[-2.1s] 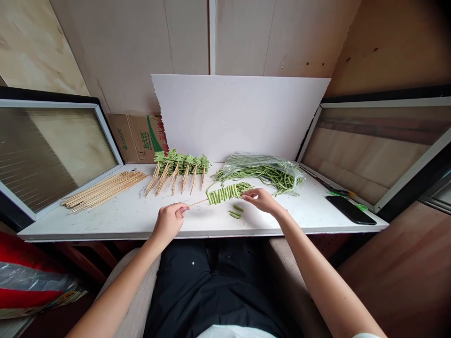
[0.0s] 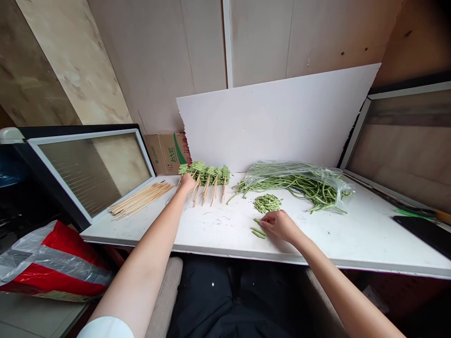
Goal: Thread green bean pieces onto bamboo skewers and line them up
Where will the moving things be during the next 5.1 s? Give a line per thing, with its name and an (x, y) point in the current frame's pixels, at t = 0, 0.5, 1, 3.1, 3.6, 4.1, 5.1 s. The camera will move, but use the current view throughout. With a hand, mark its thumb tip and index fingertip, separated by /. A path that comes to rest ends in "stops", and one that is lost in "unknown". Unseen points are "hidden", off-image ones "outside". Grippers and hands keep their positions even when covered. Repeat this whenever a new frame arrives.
thin bamboo skewer: hidden hidden hidden (148, 191) (202, 187) (226, 202) (235, 203)
short green bean piece: (259, 222) (259, 222) (259, 222) (261, 220) (260, 222) (271, 195) (285, 188)
left hand: (198, 178)/(193, 177) (201, 178)/(197, 177) (200, 178)/(195, 175) (141, 210)/(142, 212) (195, 200)/(198, 194) (203, 218)/(211, 215) (206, 219)/(207, 220)
right hand: (261, 221)/(262, 225) (260, 222)/(262, 226) (259, 217)/(263, 222) (267, 218)/(269, 218) (261, 221)/(262, 225) (275, 199)/(269, 193) (287, 195)/(284, 185)

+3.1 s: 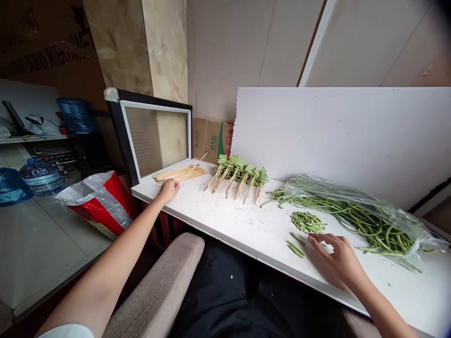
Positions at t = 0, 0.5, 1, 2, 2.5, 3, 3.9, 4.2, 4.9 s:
thin bamboo skewer: (190, 171) (250, 185) (269, 207) (282, 212) (283, 215) (280, 216) (280, 215) (279, 214) (284, 219)
short green bean piece: (298, 238) (297, 240) (333, 219) (363, 219) (361, 224) (357, 223) (348, 222) (339, 220) (302, 218)
left hand: (181, 186)/(181, 187) (242, 195)/(243, 190) (244, 215)/(249, 214) (251, 217)/(248, 218) (253, 219)/(250, 220) (252, 218)/(249, 219) (251, 215)/(250, 215) (252, 216)/(252, 216) (255, 220)/(251, 221)
right hand: (310, 240)/(309, 240) (300, 240)/(299, 244) (340, 226)/(328, 217) (367, 229)/(359, 215) (373, 227)/(349, 216) (364, 226)/(344, 220) (353, 224)/(341, 222) (340, 224)/(332, 229) (309, 225)/(298, 222)

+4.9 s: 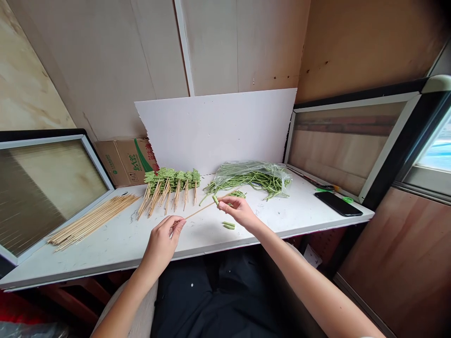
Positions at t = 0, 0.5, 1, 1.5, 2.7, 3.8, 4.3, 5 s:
short green bean piece: (228, 223) (228, 223) (229, 221) (234, 193) (236, 192) (233, 193) (232, 196) (213, 203)
right hand: (219, 203)/(216, 204) (230, 229)/(227, 223) (231, 225)/(227, 222) (236, 191)/(231, 192) (238, 190)/(232, 193) (234, 190)/(232, 193) (232, 193)/(230, 197) (221, 206)/(219, 209)

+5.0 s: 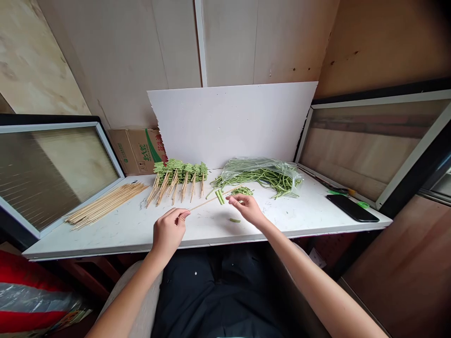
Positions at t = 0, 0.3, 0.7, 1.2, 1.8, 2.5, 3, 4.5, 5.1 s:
short green bean piece: (235, 220) (234, 219) (241, 193) (245, 185) (243, 186) (242, 187) (242, 188) (240, 188) (225, 201)
right hand: (229, 201)/(227, 203) (235, 222)/(233, 222) (240, 191)/(238, 192) (247, 186)/(242, 187) (246, 187)/(242, 188) (245, 187)/(240, 191) (245, 187)/(241, 190) (240, 189)/(240, 194) (226, 200)/(227, 205)

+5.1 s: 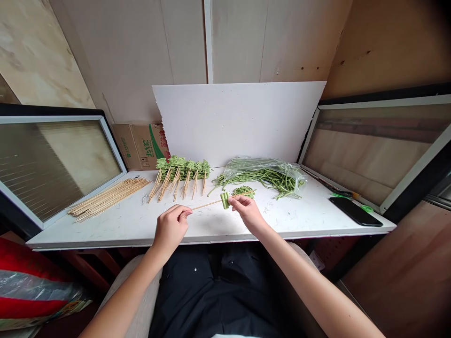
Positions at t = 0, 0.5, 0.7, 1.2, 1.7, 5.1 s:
thin bamboo skewer: (217, 202) (213, 203) (209, 203) (201, 202) stops
short green bean piece: (223, 201) (218, 202) (213, 202) (205, 202) (204, 204) (207, 207)
short green bean piece: (225, 200) (220, 201) (215, 201) (207, 201) (206, 202) (209, 206)
short green bean piece: (228, 199) (222, 201) (217, 200) (208, 200) (208, 202) (210, 204)
left hand: (185, 211)/(191, 215) (184, 212)/(189, 215) (183, 212)/(187, 216) (178, 213)/(183, 216) stops
right hand: (229, 199)/(230, 203) (226, 206)/(226, 201) (243, 195)/(242, 193) (257, 174)/(257, 173) (247, 158)/(246, 158) unknown

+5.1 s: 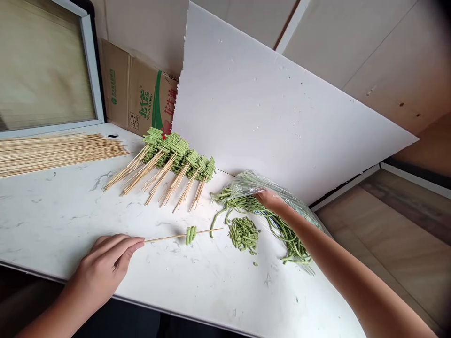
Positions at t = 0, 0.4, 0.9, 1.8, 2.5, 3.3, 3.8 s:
thin bamboo skewer: (182, 236) (182, 235) (182, 234) (157, 234) (76, 289) stops
short green bean piece: (188, 236) (188, 235) (188, 232) (167, 230) (155, 248) hidden hidden
short green bean piece: (191, 235) (191, 234) (191, 231) (171, 230) (159, 248) hidden hidden
short green bean piece: (194, 233) (194, 232) (194, 230) (173, 230) (163, 247) hidden hidden
whole long green bean: hidden (276, 207) (266, 195) (213, 120) (208, 151) (137, 296) (107, 311)
left hand: (135, 247)/(144, 243) (134, 246)/(143, 241) (135, 244)/(143, 241) (115, 234)/(123, 238) (135, 200)/(151, 194) (188, 319)/(199, 255) (191, 289)/(200, 275)

